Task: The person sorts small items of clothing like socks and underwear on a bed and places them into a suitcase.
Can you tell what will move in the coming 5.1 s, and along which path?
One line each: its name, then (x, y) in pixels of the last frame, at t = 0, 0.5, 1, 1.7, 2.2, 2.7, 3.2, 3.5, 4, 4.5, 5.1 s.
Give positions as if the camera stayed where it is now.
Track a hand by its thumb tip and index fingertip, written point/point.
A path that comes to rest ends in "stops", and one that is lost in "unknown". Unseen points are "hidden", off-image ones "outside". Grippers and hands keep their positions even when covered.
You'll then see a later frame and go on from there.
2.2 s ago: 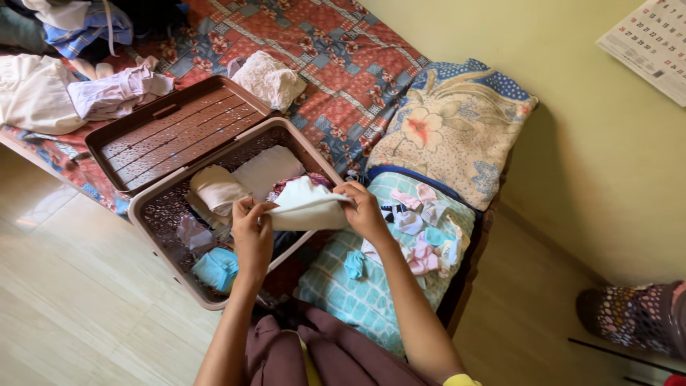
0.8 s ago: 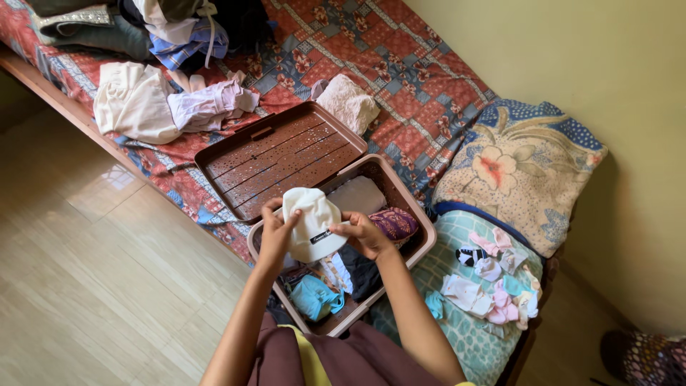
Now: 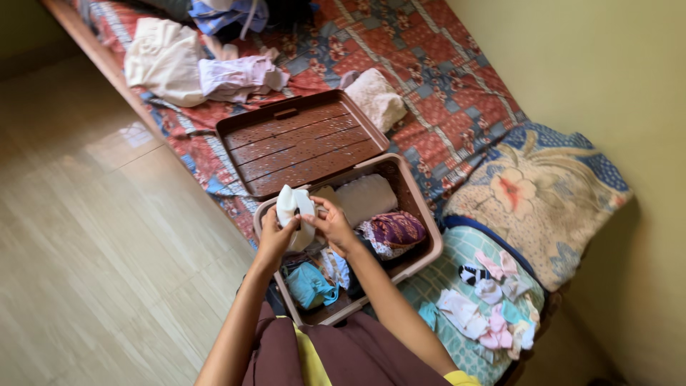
white baby cap: (296, 214) hidden hidden hidden (262, 232) stops
white folded baby garment: (461, 313) (461, 313) (461, 313) (461, 313) (461, 313) (465, 312) (472, 312) (432, 288) (308, 294) (294, 293) (295, 289)
left hand: (299, 217)/(287, 204) (285, 221)/(283, 207) (243, 230)/(233, 211) (381, 261)/(391, 241) (446, 317)/(446, 303) (453, 303)/(436, 294) (465, 308)/(460, 297) (431, 284)/(428, 273) (305, 290)/(293, 275) (287, 307)/(286, 293) (299, 291)/(286, 276)
right hand: (308, 217)/(308, 199) (288, 237)/(297, 219) (288, 245)/(284, 240) (382, 261)/(376, 254) (490, 343)/(490, 337) (488, 335)/(491, 329) (484, 315)/(484, 292) (440, 287)/(431, 281) (315, 296)/(310, 286) (297, 299)/(300, 274) (446, 287)/(444, 282)

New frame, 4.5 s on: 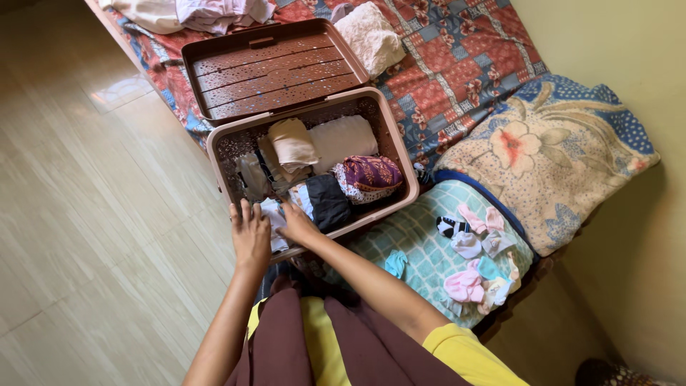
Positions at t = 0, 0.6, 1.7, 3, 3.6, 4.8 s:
turquoise baby mitten: (396, 264) (396, 264) (465, 267) (462, 241) (454, 251) (408, 246)
turquoise baby mitten: (489, 268) (489, 268) (489, 268) (466, 232) (453, 246) (409, 241)
pale blue baby mitten: (501, 292) (501, 292) (501, 292) (501, 292) (522, 294) (445, 263)
left hand: (262, 230)/(262, 218) (274, 215)/(262, 201) (471, 263)/(461, 267) (454, 239)/(457, 241) (456, 255)/(451, 236) (412, 248)/(405, 248)
right hand: (278, 229)/(281, 206) (430, 226)/(429, 222) (472, 273)/(473, 273) (476, 253)/(478, 244) (514, 290)/(528, 291) (471, 247)/(481, 239)

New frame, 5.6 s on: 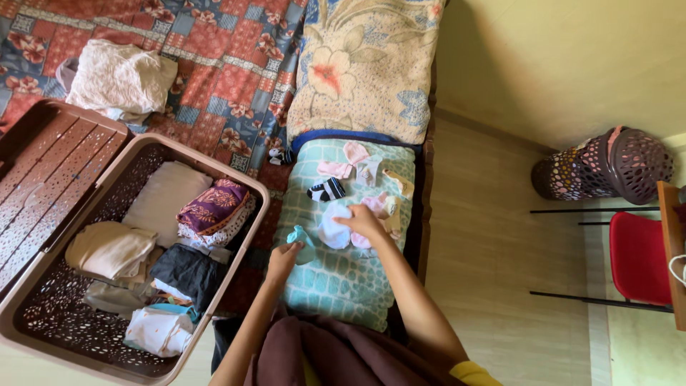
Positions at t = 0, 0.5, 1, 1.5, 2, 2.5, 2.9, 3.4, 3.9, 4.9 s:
turquoise baby mitten: (301, 243) (300, 244) (307, 208) (297, 199) (287, 189) (275, 178) (190, 255) (108, 287) (74, 300) outside
turquoise baby mitten: (299, 238) (298, 238) hidden hidden hidden hidden hidden hidden hidden outside
pale blue baby mitten: (333, 233) (327, 233) (315, 227) (304, 206) (304, 202) hidden hidden hidden hidden hidden
pale lavender baby mitten: (337, 220) (327, 231) (315, 225) (303, 204) (303, 199) hidden hidden hidden hidden hidden
pair of light pink mittens: (344, 162) (344, 162) (344, 162) (335, 151) (344, 151) (287, 198) (217, 260) (135, 292) (107, 304) (25, 326)
left hand: (299, 244)/(303, 247) (298, 239)/(303, 246) (313, 220)/(315, 227) (306, 202)/(294, 196) (304, 202)/(286, 197) (293, 206)/(269, 198) (210, 266)/(192, 266) (90, 330)/(67, 333) (10, 338)/(13, 336) (14, 335)/(13, 325)
right hand: (334, 220)/(337, 218) (328, 237)/(334, 227) (336, 197)/(335, 189) (344, 151)/(343, 149) (352, 153)/(358, 149) (296, 195)/(293, 184) (222, 258)/(214, 242) (142, 288)/(147, 269) (113, 299)/(112, 290) (147, 298)/(134, 287)

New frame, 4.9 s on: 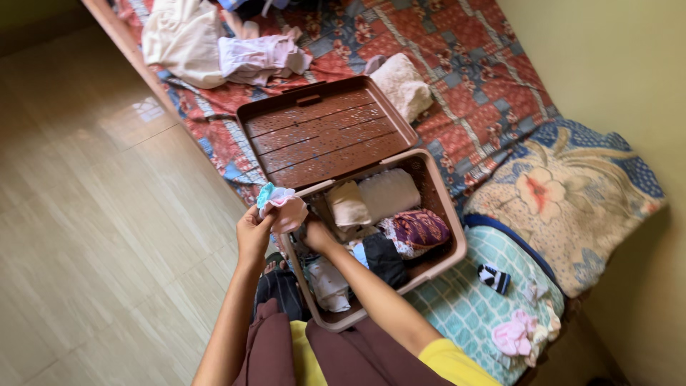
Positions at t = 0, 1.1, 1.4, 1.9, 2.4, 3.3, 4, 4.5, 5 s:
white baby cap: hidden (306, 216) (307, 216) (310, 213) (308, 217) (341, 198) (352, 204) (404, 205) (419, 193)
turquoise baby mitten: (266, 196) (240, 204) (248, 202) (250, 205) (250, 203) (244, 197) (301, 203) hidden hidden
turquoise baby mitten: (265, 194) (240, 202) (247, 200) (249, 203) (249, 201) hidden hidden hidden hidden
pair of light pink mittens: (287, 212) (263, 215) (269, 214) (272, 217) (270, 216) (264, 213) (315, 221) (303, 219) (303, 220)
left hand: (275, 211)/(275, 202) (252, 215)/(251, 210) (259, 214)/(258, 209) (260, 217)/(259, 210) (260, 214)/(258, 208) (255, 212)/(229, 203) (307, 218)/(291, 212) (304, 223)/(298, 222) (297, 215)/(291, 218)
right hand: (305, 236)/(301, 220) (292, 232)/(303, 222) (284, 222)/(285, 201) (289, 227)/(305, 217) (294, 231)/(300, 227) (349, 208)/(344, 196) (366, 211)/(355, 196) (420, 210)/(406, 195) (433, 200)/(423, 186)

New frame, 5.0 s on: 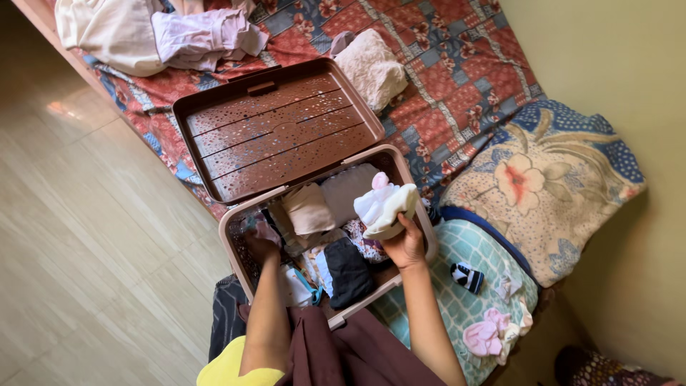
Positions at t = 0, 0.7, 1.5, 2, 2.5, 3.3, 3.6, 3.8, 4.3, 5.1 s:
white baby cap: (387, 208) (359, 200) (349, 191) (370, 195) stops
black and white striped sock: (467, 278) (467, 278) (467, 278) (467, 278) (481, 290) (458, 187) (456, 184) (454, 188) (391, 232) (274, 224)
black and white striped sock: hidden hidden hidden hidden (465, 229) (429, 207) (436, 202) (473, 205) (395, 256) (275, 237)
left hand: (259, 225)/(254, 228) (276, 239)/(265, 223) (267, 245)/(263, 242) (420, 285)/(423, 259) (470, 287)/(483, 278) (458, 189)/(453, 185) (455, 182)/(455, 183) (453, 186)/(451, 185) (389, 243)/(381, 233) (227, 249)/(229, 239)
right hand: (401, 216)/(392, 198) (363, 201)/(355, 196) (351, 191)/(376, 178) (440, 288)/(445, 283) (486, 309)/(486, 304) (428, 207)/(421, 207) (439, 201)/(436, 203) (476, 214)/(479, 213) (408, 246)/(420, 228) (287, 230)/(286, 222)

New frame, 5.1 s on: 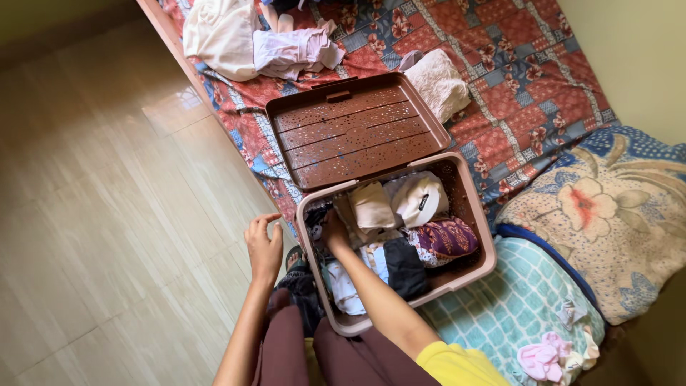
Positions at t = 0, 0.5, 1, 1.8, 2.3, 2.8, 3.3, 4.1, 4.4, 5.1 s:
black and white striped sock: (316, 229) (308, 227) (299, 224) stops
pink baby socks: (543, 357) (543, 357) (543, 357) (540, 357) (541, 360) (551, 372) (529, 355) (541, 336) (530, 332) (531, 319)
cream baby sock: (572, 366) (572, 366) (575, 372) (579, 378) outside outside outside (579, 360) (561, 355) (559, 352)
cream and tan baby sock: (590, 346) (590, 346) (590, 346) (590, 346) (590, 346) (590, 346) (590, 346) (590, 346) (571, 336) (538, 346)
left hand: (277, 225)/(279, 217) (296, 211)/(297, 203) (496, 302)/(506, 300) (545, 338)/(536, 317) (566, 357)/(553, 351) (550, 363)/(547, 356) (523, 350)/(527, 338) (541, 332)/(529, 323) (525, 335)/(519, 312) (526, 321)/(524, 309)
right hand: (328, 224)/(328, 217) (327, 227)/(326, 227) (498, 335)/(497, 325) (553, 371)/(564, 367) (583, 384)/(596, 376) outside outside (553, 342)/(564, 333) (573, 347)/(580, 350) (558, 355)/(557, 343)

